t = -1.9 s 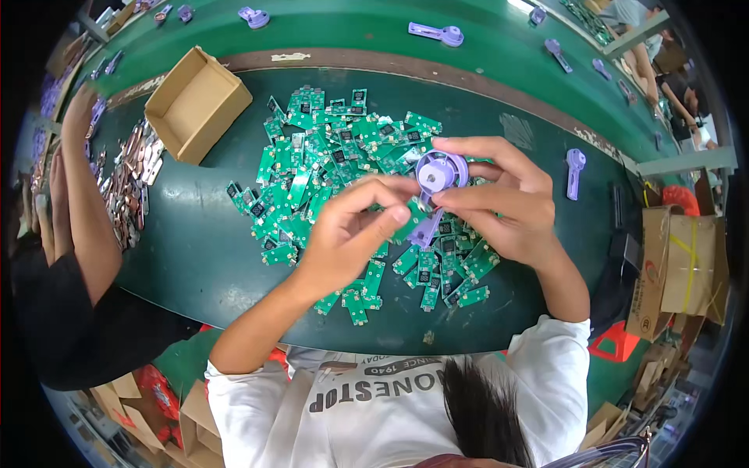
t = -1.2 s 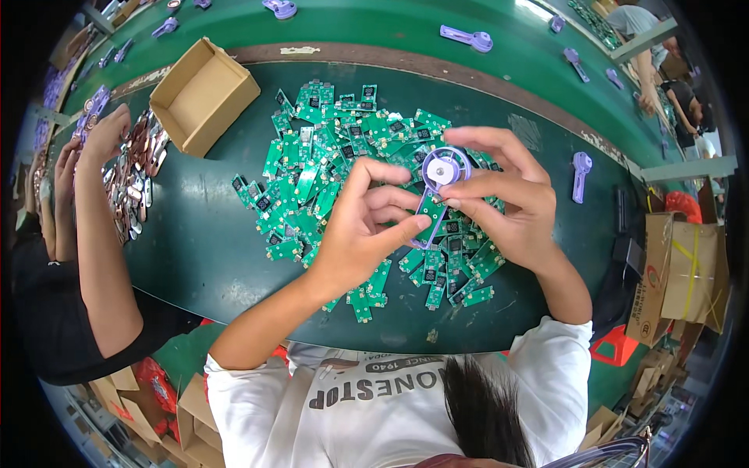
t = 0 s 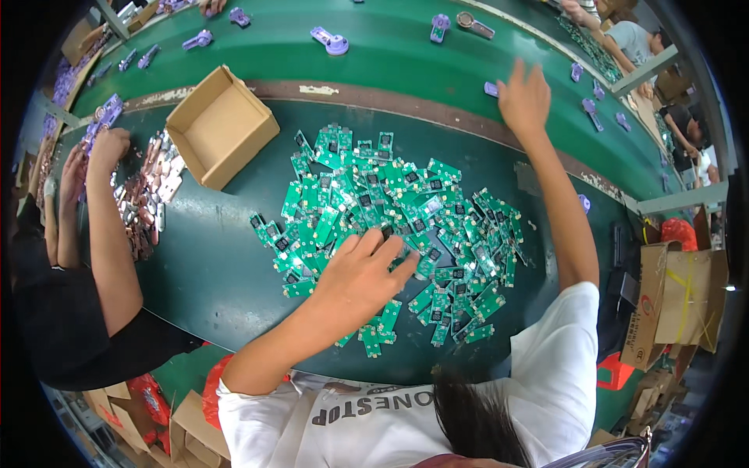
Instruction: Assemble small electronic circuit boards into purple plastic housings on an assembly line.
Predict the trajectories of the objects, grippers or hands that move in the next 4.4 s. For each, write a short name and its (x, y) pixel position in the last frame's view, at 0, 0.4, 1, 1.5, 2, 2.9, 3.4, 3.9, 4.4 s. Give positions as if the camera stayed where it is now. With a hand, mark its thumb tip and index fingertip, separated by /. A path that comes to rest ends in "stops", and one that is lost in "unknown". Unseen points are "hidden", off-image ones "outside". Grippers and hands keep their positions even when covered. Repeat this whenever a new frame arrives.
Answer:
purple fan housing: (493, 89) (513, 81) (485, 207) (465, 222) (480, 209) (475, 220) (476, 221) (463, 224) (462, 225)
green circuit board: hidden hidden (404, 229) (398, 226) (398, 215) (428, 257) (415, 242) (417, 248) (418, 248)
left hand: (393, 279)/(410, 258) (406, 277)/(416, 260) (391, 230)/(390, 218) (416, 261)/(418, 246) (408, 249)/(412, 242) (424, 308)/(432, 291) (408, 248)/(407, 241) (413, 253)/(412, 250) (412, 250)/(414, 243)
right hand: (502, 79)/(520, 56) (511, 86)/(521, 77) (481, 217)/(501, 162) (456, 239)/(478, 193) (438, 240)/(445, 233) (446, 257)/(453, 254) (433, 256)/(440, 251) (432, 260)/(437, 259) (432, 260)/(436, 259)

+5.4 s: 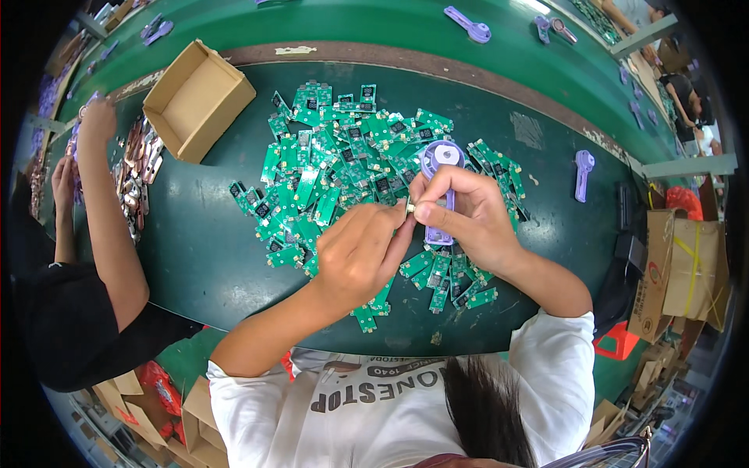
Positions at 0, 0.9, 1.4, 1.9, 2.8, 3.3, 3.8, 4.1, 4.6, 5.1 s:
purple fan housing: (441, 175) (464, 172) (440, 180) (433, 191) (432, 196) (392, 172) outside stops
purple fan housing: (469, 26) (469, 26) (469, 26) (469, 26) (469, 26) (469, 26) (469, 26) (573, 74) (478, 166) (433, 183)
green circuit board: (407, 207) (400, 238) (409, 235) (408, 213) (418, 221) (404, 219) outside stops
green circuit board: hidden hidden hidden hidden hidden hidden hidden hidden (383, 192) (372, 213)
left hand: (405, 215)/(403, 211) (413, 223)/(409, 231) (416, 222)/(409, 233) (410, 206)/(411, 207) (419, 217)/(416, 175) (400, 202)/(379, 165) (422, 280)/(429, 264) (414, 274)/(437, 265) (383, 197)/(389, 181) (384, 198)/(388, 174)
right hand: (418, 214)/(423, 213) (426, 200)/(408, 173) (446, 204)/(442, 197) (443, 207)/(434, 190) (446, 215)/(440, 207) (420, 200)/(392, 171) (484, 25)/(501, 12) (542, 58)/(548, 39) (456, 154)/(452, 115) (441, 195)/(415, 156)

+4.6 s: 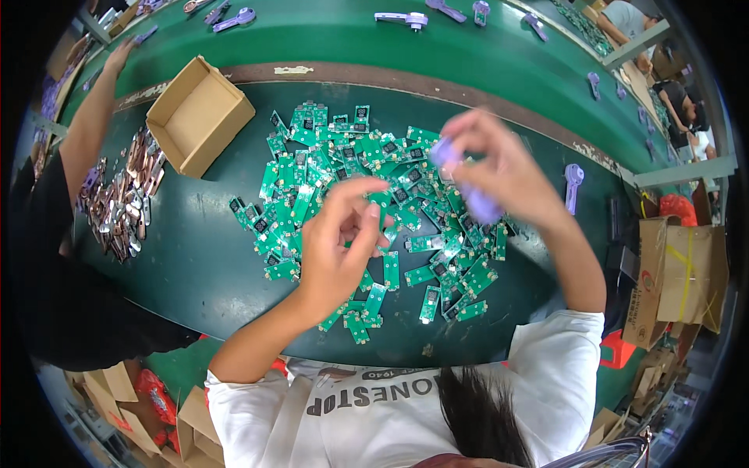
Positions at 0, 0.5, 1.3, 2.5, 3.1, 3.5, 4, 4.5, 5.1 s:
purple fan housing: (466, 185) (422, 202) (433, 182) (435, 186) (422, 188) (422, 187) (421, 179) (420, 198) (420, 215)
green circuit board: (378, 208) (371, 226) (365, 230) (402, 211) (400, 215) (400, 216) (399, 212) (417, 245) (407, 233)
left hand: (378, 213)/(383, 199) (378, 215)/(382, 192) (379, 215)/(374, 208) (394, 226)/(389, 205) (391, 223)/(389, 210) (394, 229)/(388, 219) (395, 225)/(393, 209) (410, 244)/(403, 249) (402, 232)/(403, 233)
right hand: (448, 172)/(445, 134) (433, 212)/(408, 175) (428, 203)/(394, 197) (407, 225)/(413, 223) (405, 229)/(412, 228) (404, 228)/(411, 228) (404, 220)/(406, 216) (422, 227)/(408, 220) (426, 232)/(413, 217)

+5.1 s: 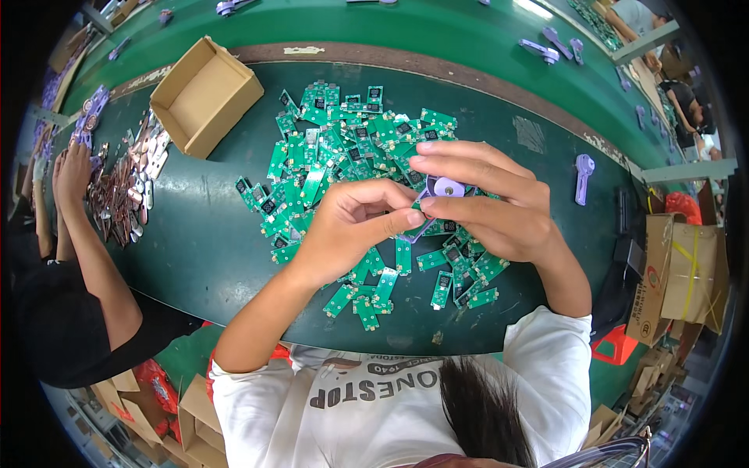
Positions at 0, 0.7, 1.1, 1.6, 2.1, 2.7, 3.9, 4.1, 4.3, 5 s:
purple fan housing: (437, 195) (443, 202) (449, 212) (441, 203) (451, 204) (451, 191) (562, 20) stops
purple fan housing: (541, 51) (541, 51) (541, 51) (541, 51) (541, 51) (541, 51) (579, 100) (581, 97) (583, 75) (440, 161)
green circuit board: (414, 219) (413, 219) (413, 230) (419, 240) (413, 233) hidden (537, 24) (537, 24) (537, 24) hidden
left hand: (415, 214)/(416, 216) (410, 217)/(388, 216) (407, 218)/(397, 218) (413, 225)/(408, 201) (420, 219)/(421, 198) (415, 228)/(415, 202) (381, 225)/(390, 206) (378, 219)/(383, 204) (386, 222)/(382, 203) (391, 193)/(391, 167)
right hand: (440, 214)/(428, 198) (442, 212)/(425, 201) (440, 218)/(425, 206) (425, 225)/(411, 213) (438, 212)/(433, 198) (414, 236)/(414, 221) (584, 96)/(576, 91) (580, 100)/(579, 94) (584, 85)/(582, 88) (442, 167)/(424, 150)

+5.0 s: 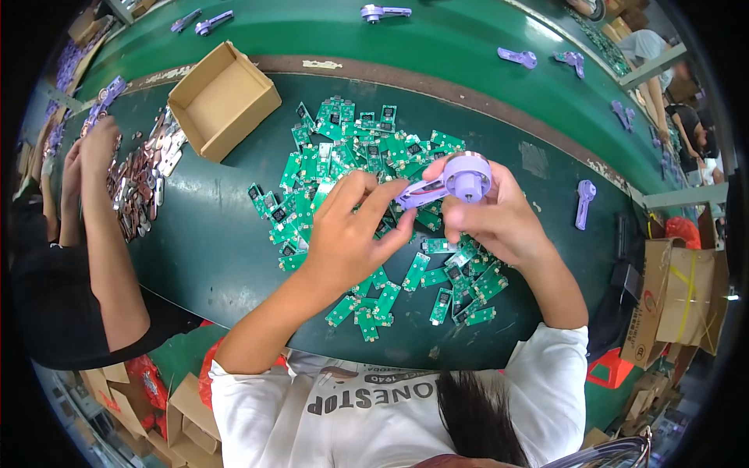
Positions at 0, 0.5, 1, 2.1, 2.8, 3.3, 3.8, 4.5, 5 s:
purple fan housing: (449, 184) (444, 187) (447, 179) (451, 179) (446, 178) (443, 181) (441, 181) (451, 194) (448, 202)
green circuit board: hidden hidden (407, 229) (410, 207) (409, 203) (409, 205) (410, 210) (415, 230) (412, 226)
left hand: (400, 210)/(403, 186) (406, 213)/(404, 208) (400, 216)/(400, 205) (409, 218)/(401, 207) (406, 216)/(401, 200) (409, 218)/(402, 206) (410, 219)/(410, 206) (415, 216)/(412, 224) (417, 213)/(419, 214)
right hand: (451, 189)/(435, 172) (421, 200)/(425, 154) (419, 215)/(412, 194) (420, 219)/(425, 213) (420, 214)/(424, 213) (416, 218)/(424, 219) (419, 217)/(425, 215) (438, 215)/(430, 206) (436, 211)/(428, 203)

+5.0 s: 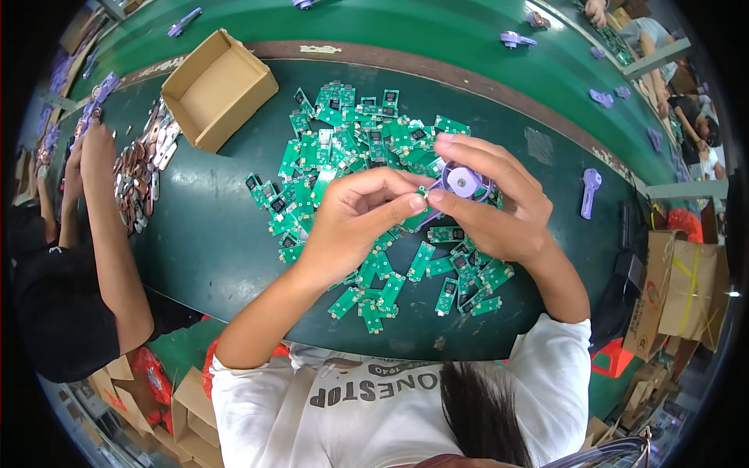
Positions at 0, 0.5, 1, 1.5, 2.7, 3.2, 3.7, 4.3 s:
purple fan housing: (453, 190) (447, 203) (445, 206) (446, 205) (439, 199) (492, 37) (515, 17) (515, 17)
purple fan housing: (517, 39) (517, 39) (517, 39) (517, 39) (517, 39) (517, 39) (566, 67) (454, 169)
green circuit board: (415, 214) (418, 220) (421, 229) (420, 230) (431, 227) (486, 51) hidden hidden
left hand: (421, 200)/(423, 202) (419, 208)/(420, 212) (419, 208)/(423, 218) (422, 204)/(427, 216) (426, 229)/(424, 167) (428, 262)/(430, 251) (387, 238)/(400, 217) (384, 187)/(387, 169)
right hand: (440, 199)/(432, 190) (435, 213)/(429, 202) (441, 211)/(430, 198) (435, 206)/(444, 125) (431, 219)/(440, 186) (491, 43)/(502, 33) (567, 86)/(564, 65) (451, 155)/(449, 121)

